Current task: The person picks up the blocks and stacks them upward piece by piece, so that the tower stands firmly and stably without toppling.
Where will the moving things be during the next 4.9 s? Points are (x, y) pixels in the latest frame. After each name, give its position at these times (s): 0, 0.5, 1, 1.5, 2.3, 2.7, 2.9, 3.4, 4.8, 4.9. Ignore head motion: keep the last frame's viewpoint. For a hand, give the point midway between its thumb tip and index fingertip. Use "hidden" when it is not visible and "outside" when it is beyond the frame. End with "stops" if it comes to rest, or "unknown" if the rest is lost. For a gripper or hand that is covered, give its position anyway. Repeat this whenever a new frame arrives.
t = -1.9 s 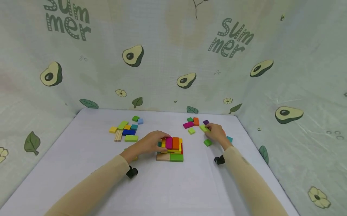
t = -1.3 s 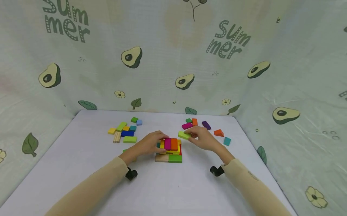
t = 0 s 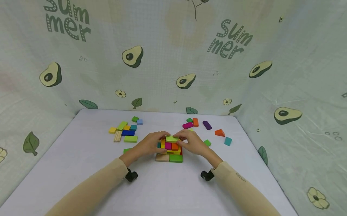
purple rectangular block: (207, 125) (207, 125) (207, 125) (206, 126) (182, 141) (174, 145) (173, 145) stops
right hand: (175, 142) (199, 129) (208, 126) (209, 128) (185, 145) (177, 149) (176, 149) (174, 146) stops

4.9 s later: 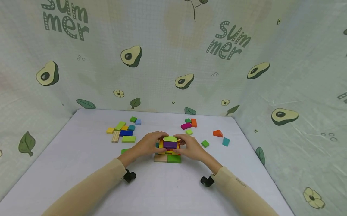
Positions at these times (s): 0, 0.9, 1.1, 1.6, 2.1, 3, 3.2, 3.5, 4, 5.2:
lime green rectangular block: (128, 139) (128, 139) (128, 139) (129, 140) (128, 141) (158, 135) (165, 136) (170, 137) (170, 138) (173, 137)
left hand: (168, 145) (157, 141) (142, 139) (130, 142) (129, 143) (160, 137) (167, 138) (170, 138) (169, 137) (166, 137)

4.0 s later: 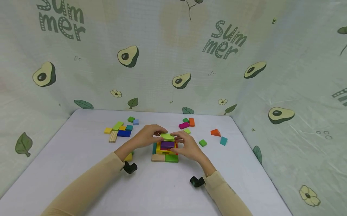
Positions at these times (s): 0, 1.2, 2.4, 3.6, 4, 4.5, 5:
green rectangular block: (132, 153) (132, 153) (129, 147) (159, 138) (168, 142) stops
left hand: (166, 137) (163, 136) (129, 147) (159, 141) (167, 144) stops

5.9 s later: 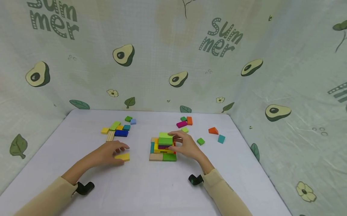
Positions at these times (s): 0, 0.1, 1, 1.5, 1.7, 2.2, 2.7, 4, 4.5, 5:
yellow rectangular block: (123, 157) (122, 158) (143, 138) (159, 133) (162, 133) (165, 135) stops
left hand: (126, 157) (123, 160) (141, 141) (158, 136) (162, 136) (165, 136) (165, 136) (165, 136) (164, 140) (156, 138)

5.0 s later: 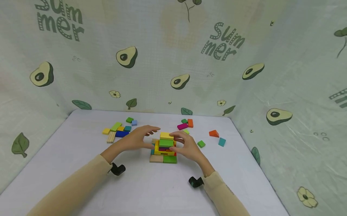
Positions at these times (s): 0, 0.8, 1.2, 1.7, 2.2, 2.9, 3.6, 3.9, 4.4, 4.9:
dark blue rectangular block: (122, 134) (123, 138) (132, 139) (158, 138) (166, 141) stops
left hand: (157, 139) (124, 140) (132, 141) (159, 141) (166, 144) (163, 144) (163, 145) (163, 145) (140, 132) (117, 140)

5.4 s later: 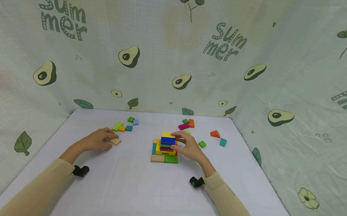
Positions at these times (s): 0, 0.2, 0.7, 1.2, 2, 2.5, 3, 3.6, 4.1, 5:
striped natural wood block: (114, 140) (116, 142) (127, 137) (157, 131) (168, 133) stops
lime green rectangular block: (118, 126) (118, 126) (118, 126) (118, 126) (118, 126) (118, 126) (118, 126) (118, 126) (117, 126) (130, 127)
left hand: (114, 143) (114, 143) (125, 139) (156, 133) (168, 134) (167, 135) (158, 132) (124, 125) (118, 127) (128, 129)

